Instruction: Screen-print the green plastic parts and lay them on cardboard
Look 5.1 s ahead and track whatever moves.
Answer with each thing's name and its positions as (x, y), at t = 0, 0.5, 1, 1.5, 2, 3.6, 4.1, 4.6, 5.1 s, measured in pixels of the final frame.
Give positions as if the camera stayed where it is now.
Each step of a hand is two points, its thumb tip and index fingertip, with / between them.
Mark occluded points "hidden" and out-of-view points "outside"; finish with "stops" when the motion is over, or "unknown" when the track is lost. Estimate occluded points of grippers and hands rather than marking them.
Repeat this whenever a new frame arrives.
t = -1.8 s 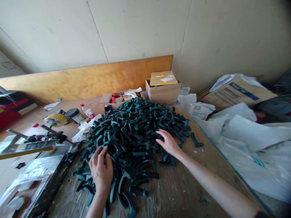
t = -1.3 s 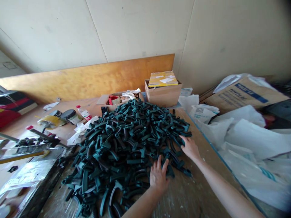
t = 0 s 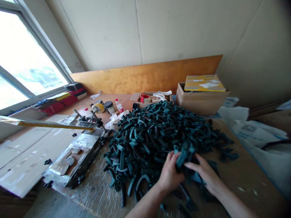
bunch of green plastic parts: (186, 159) (137, 130) hidden hidden hidden hidden hidden hidden hidden
green plastic handle: hidden hidden (194, 175) (187, 168) (127, 128) hidden hidden hidden hidden
green plastic handle: hidden hidden hidden hidden hidden (95, 179) (101, 171) hidden hidden
green plastic handle: hidden hidden hidden hidden hidden hidden (139, 136) (106, 137) (68, 152)
left hand: (183, 175)/(182, 153) (128, 135)/(125, 127) (145, 216)/(145, 194) (150, 215)/(148, 189) outside/(148, 193) (91, 186)/(98, 177) (98, 182)/(101, 173) (44, 173)/(51, 170) (31, 178)/(31, 179)
right hand: (185, 161)/(181, 153) (144, 131)/(144, 119) (191, 182)/(190, 164) (187, 171)/(185, 168) (131, 133)/(127, 125) unknown

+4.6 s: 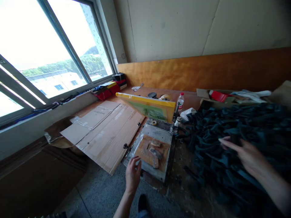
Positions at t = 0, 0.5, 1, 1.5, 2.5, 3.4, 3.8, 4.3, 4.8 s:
yellow-edged screen printing frame: (150, 107) (150, 107) (150, 107) (148, 129) (146, 145) (145, 144) (156, 108) stops
small squeegee: hidden hidden hidden (161, 117) (150, 147) (154, 125) hidden hidden hidden
green plastic handle: (230, 142) (153, 144) (150, 145) (155, 152) hidden hidden (150, 144) (134, 139) (114, 133)
left hand: (139, 162)/(141, 160) (109, 159)/(107, 159) (114, 135)/(114, 134) (121, 114)/(128, 119) (130, 142)/(133, 139) (126, 132)/(130, 132) (125, 102)/(131, 106) unknown
right hand: (221, 139)/(221, 140) (154, 144)/(154, 142) (150, 148)/(145, 145) (170, 141)/(170, 139) (152, 149)/(150, 150) (156, 124)/(158, 117) (159, 148)/(162, 149) (165, 156)/(163, 153) (166, 145)/(165, 145)

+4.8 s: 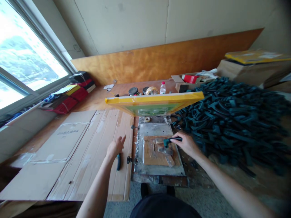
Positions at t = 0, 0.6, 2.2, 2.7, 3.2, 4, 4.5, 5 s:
yellow-edged screen printing frame: (154, 105) (154, 148) (157, 110) (153, 105) (153, 105) (154, 147) stops
small squeegee: hidden (155, 123) (155, 123) (155, 123) (155, 123) (155, 123) (157, 148) (157, 143)
green plastic handle: (172, 140) hidden (161, 146) (137, 153) (129, 156) (111, 161) stops
left hand: (127, 132)/(127, 131) (129, 146)/(130, 142) (116, 111)/(125, 113) (137, 152)/(142, 157) unknown
right hand: (174, 139)/(172, 139) (174, 133)/(172, 131) (167, 138)/(171, 139) (162, 150)/(159, 149) (186, 130)/(183, 130) unknown

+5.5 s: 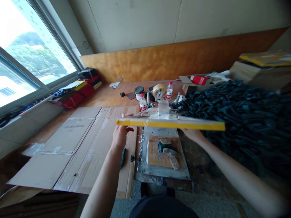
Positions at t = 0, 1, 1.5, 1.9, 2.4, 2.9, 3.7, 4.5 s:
yellow-edged screen printing frame: (166, 123) (163, 104) (163, 104) (164, 136) (158, 149) (159, 149) (167, 104) (170, 104)
small squeegee: (164, 108) (164, 108) (164, 108) (164, 108) (158, 137) (163, 154) hidden hidden
green plastic handle: (167, 147) hidden hidden (111, 161) stops
green plastic handle: hidden hidden (165, 147) hidden hidden hidden (165, 146) (106, 166)
right hand: (177, 125)/(178, 127) (200, 133)/(195, 132) (173, 146)/(164, 142) unknown

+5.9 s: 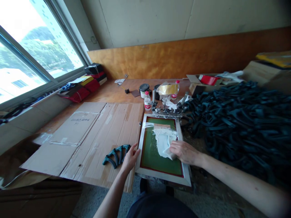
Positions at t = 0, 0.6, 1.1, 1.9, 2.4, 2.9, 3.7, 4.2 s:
yellow-edged screen printing frame: (162, 147) (162, 148) (174, 101) (169, 103) (169, 103) (164, 147) (162, 148) (165, 146)
small squeegee: (171, 151) (166, 127) hidden hidden hidden (167, 122) (166, 147) (176, 106)
green plastic handle: hidden hidden (168, 146) (102, 168) (105, 165) stops
green plastic handle: hidden hidden hidden (212, 142) (165, 147) hidden hidden hidden
left hand: (139, 149)/(138, 144) (139, 147)/(137, 141) (130, 106)/(137, 105) (106, 163)/(109, 169) (125, 119)/(129, 119) (135, 141)/(138, 138) (140, 149)/(138, 143) (134, 135)/(138, 135)
right hand: (173, 149)/(172, 153) (166, 130)/(162, 122) (174, 143)/(178, 144) (217, 148)/(209, 146) (169, 148)/(166, 147) unknown

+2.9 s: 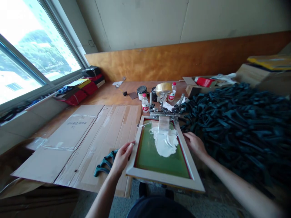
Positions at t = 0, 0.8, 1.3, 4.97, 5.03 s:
yellow-edged screen printing frame: (161, 150) (160, 150) (162, 148) (186, 126) (186, 126)
small squeegee: (164, 124) (164, 149) (164, 103) stops
left hand: (132, 144)/(135, 141) (138, 152)/(135, 146) (131, 138)/(135, 138) (123, 117)/(122, 115) (125, 118)/(124, 116)

